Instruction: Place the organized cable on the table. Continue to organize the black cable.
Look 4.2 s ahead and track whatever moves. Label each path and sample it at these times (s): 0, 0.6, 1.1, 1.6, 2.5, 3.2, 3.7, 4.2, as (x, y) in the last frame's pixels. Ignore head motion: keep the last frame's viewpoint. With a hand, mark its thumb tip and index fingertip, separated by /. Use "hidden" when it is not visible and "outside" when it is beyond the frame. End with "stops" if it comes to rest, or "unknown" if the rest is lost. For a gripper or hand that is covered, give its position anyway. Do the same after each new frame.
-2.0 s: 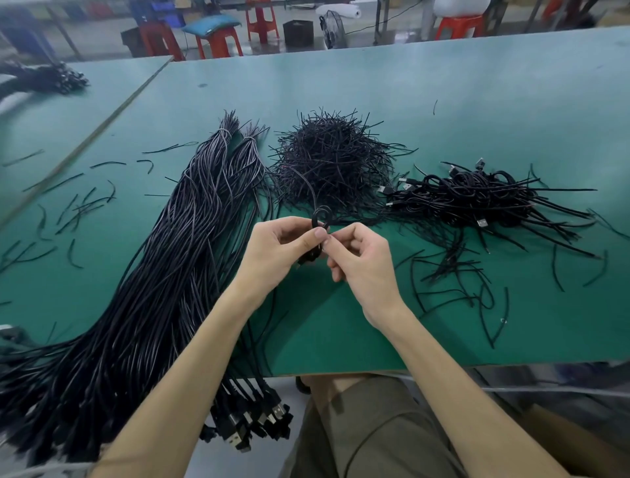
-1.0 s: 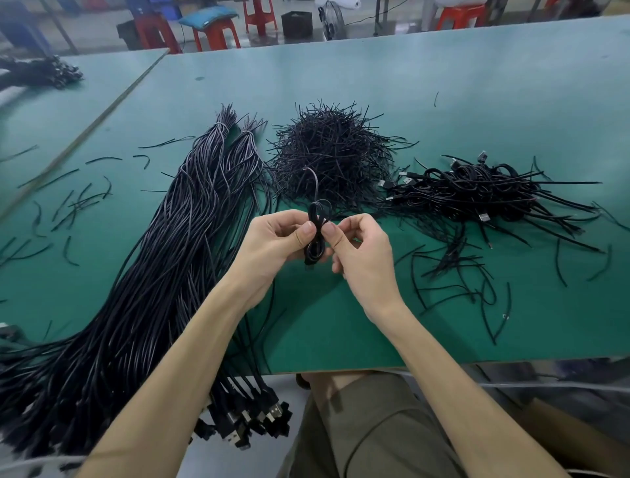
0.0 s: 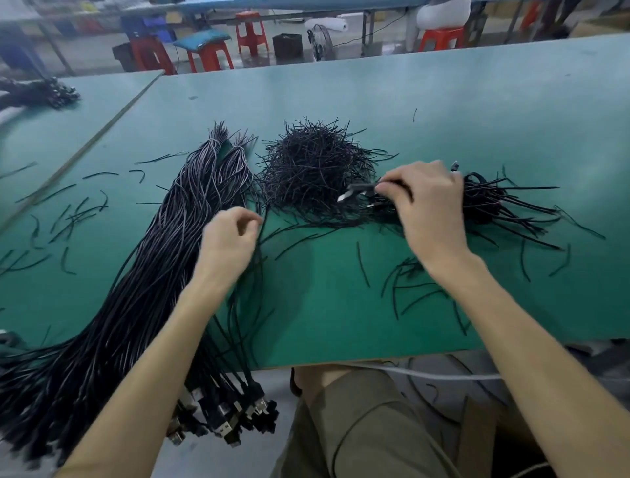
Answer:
black USB cable: (379, 191) (401, 200) (395, 212) (389, 225) stops
black USB cable: hidden (187, 232) (297, 278) (283, 230) (301, 225) (299, 241) (313, 218) (273, 230)
left hand: (252, 221)/(260, 220) (199, 243)/(178, 233) (324, 270)/(319, 271) (279, 229)/(285, 253) (284, 210)/(299, 214) (288, 201)/(283, 248) (302, 216)/(316, 210) (260, 190)/(247, 228)
right hand: (377, 183)/(382, 179) (401, 206)/(423, 179) (343, 247)/(331, 194) (430, 197)/(410, 192) (308, 238)/(308, 243) (302, 234)/(330, 261) (323, 217)/(323, 253) (297, 248)/(326, 263)

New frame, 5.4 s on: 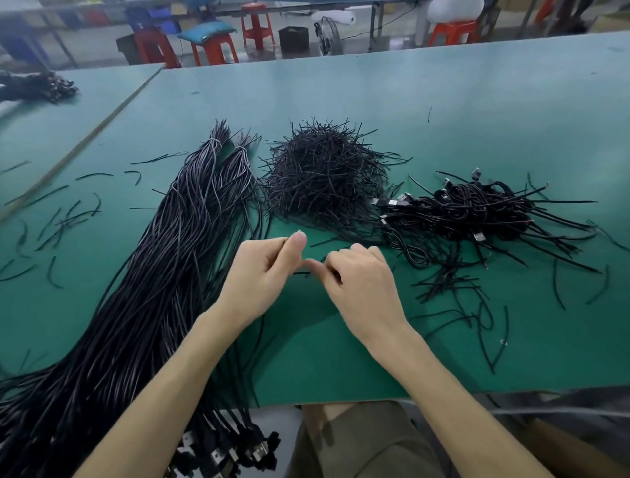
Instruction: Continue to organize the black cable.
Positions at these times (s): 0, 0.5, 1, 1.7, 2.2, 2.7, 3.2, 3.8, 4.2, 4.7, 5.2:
black USB cable: (293, 261) (302, 240) (300, 243) (281, 237) (299, 240) (304, 243) (308, 245) (311, 243) (286, 228) (305, 245) (305, 251)
left hand: (299, 231)/(278, 274) (315, 250)/(324, 241) (290, 217)/(328, 224) (252, 199)/(258, 236) (280, 216)/(288, 250) (294, 226)/(304, 256) (303, 224)/(318, 253) (313, 257)/(314, 247) (298, 236)/(297, 226) (307, 247)/(311, 247) (313, 245)/(311, 238)
right hand: (311, 260)/(336, 285) (335, 242)/(330, 264) (322, 251)/(316, 266) (306, 272)/(311, 277) (306, 274)/(311, 230) (310, 270)/(309, 221) (320, 266)/(312, 222) (333, 264)/(322, 222) (314, 260)/(335, 204) (335, 269)/(318, 218) (326, 261)/(312, 249)

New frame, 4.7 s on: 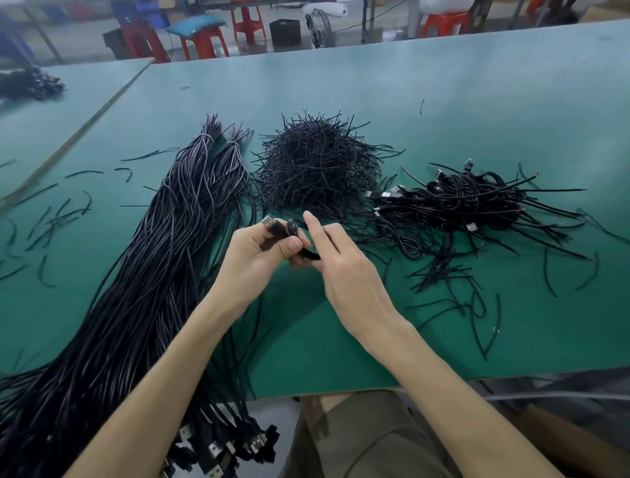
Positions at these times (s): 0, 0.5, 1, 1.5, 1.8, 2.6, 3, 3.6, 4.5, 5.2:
black USB cable: (298, 239) (299, 245) (302, 256) (308, 256) (307, 252) (316, 248) (269, 213) (260, 217) (259, 217) (276, 224)
black twist tie: hidden hidden hidden hidden hidden hidden hidden hidden (335, 203) (285, 238)
left hand: (301, 241)/(305, 241) (306, 239)/(305, 232) (301, 247)/(304, 250) (312, 252)/(308, 267) (301, 247)/(294, 255) (313, 245)/(312, 268) (256, 211)/(262, 243) (258, 210)/(267, 244) (250, 210)/(260, 243) (269, 211)/(273, 247)
right hand: (329, 263)/(310, 212) (319, 255)/(306, 243) (330, 268)/(314, 237) (325, 266)/(314, 227) (331, 276)/(312, 238) (330, 259)/(321, 242) (340, 210)/(341, 197) (315, 187)/(322, 191) (333, 196)/(337, 210) (288, 239)/(291, 247)

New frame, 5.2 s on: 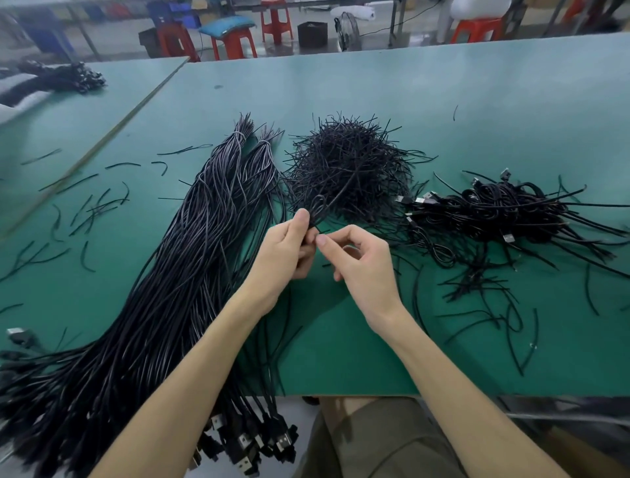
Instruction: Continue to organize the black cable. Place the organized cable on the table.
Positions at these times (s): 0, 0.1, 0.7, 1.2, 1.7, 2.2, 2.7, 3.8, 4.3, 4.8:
black USB cable: (310, 223) (308, 222) (322, 240) (318, 239) (314, 234) (321, 233) (310, 239) (327, 242) (327, 234) (325, 234)
left hand: (303, 209)/(305, 244) (304, 208)/(305, 244) (317, 228)/(312, 263) (309, 222)/(312, 260) (304, 216)/(303, 255) (328, 234)/(339, 227) (322, 227)/(328, 234) (330, 237)/(335, 247) (323, 234)/(336, 235) (322, 228)/(339, 241)
right hand: (321, 238)/(323, 246) (319, 237)/(324, 236) (315, 244)/(312, 223) (318, 245)/(323, 242) (321, 244)/(320, 251) (325, 238)/(315, 235) (320, 241)/(320, 256) (337, 233)/(335, 249) (333, 233)/(335, 250) (328, 236)/(329, 250)

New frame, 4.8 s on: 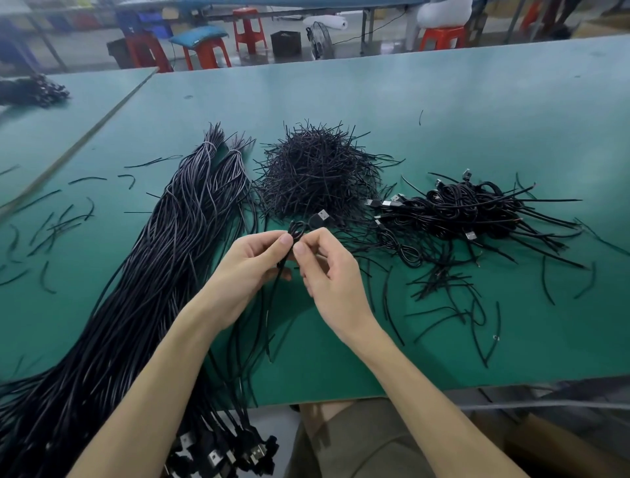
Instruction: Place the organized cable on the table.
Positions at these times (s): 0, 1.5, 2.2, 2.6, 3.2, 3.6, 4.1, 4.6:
left hand: (291, 236)/(309, 248) (299, 249)/(307, 242) (298, 251)/(311, 240) (293, 248)/(301, 239) (281, 244)/(291, 243) (280, 224)/(286, 234) (289, 241)/(304, 247) (280, 269)/(289, 257)
right hand: (297, 244)/(299, 257) (308, 241)/(307, 248) (307, 241)/(306, 252) (302, 245)/(302, 255) (310, 241)/(307, 256) (305, 247)/(304, 259) stops

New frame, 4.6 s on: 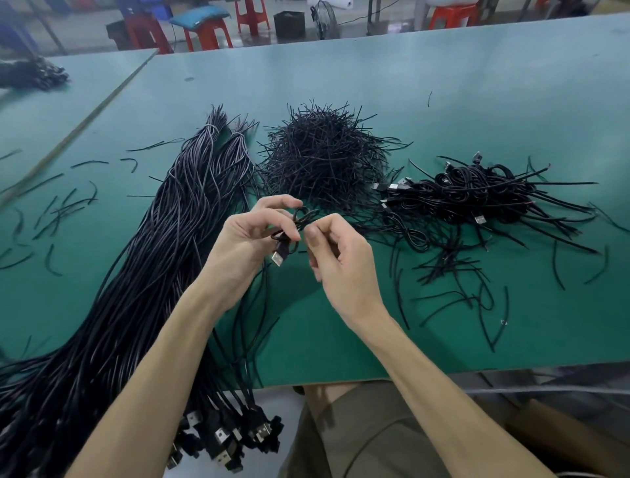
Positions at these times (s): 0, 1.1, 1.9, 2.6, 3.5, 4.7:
black USB cable: (292, 231) (355, 215) (444, 179) (445, 187) hidden hidden
black USB cable: hidden hidden hidden (268, 238) (288, 252) (308, 211)
left hand: (285, 252)/(294, 240) (276, 224)/(290, 218) (271, 253)/(244, 255) (269, 235)/(268, 255) (289, 263)/(270, 290) (278, 222)/(299, 209)
right hand: (311, 227)/(310, 245) (360, 205)/(358, 223) (433, 180)/(440, 174) (342, 232)/(321, 203) (346, 208)/(326, 215) (390, 217)/(377, 231)

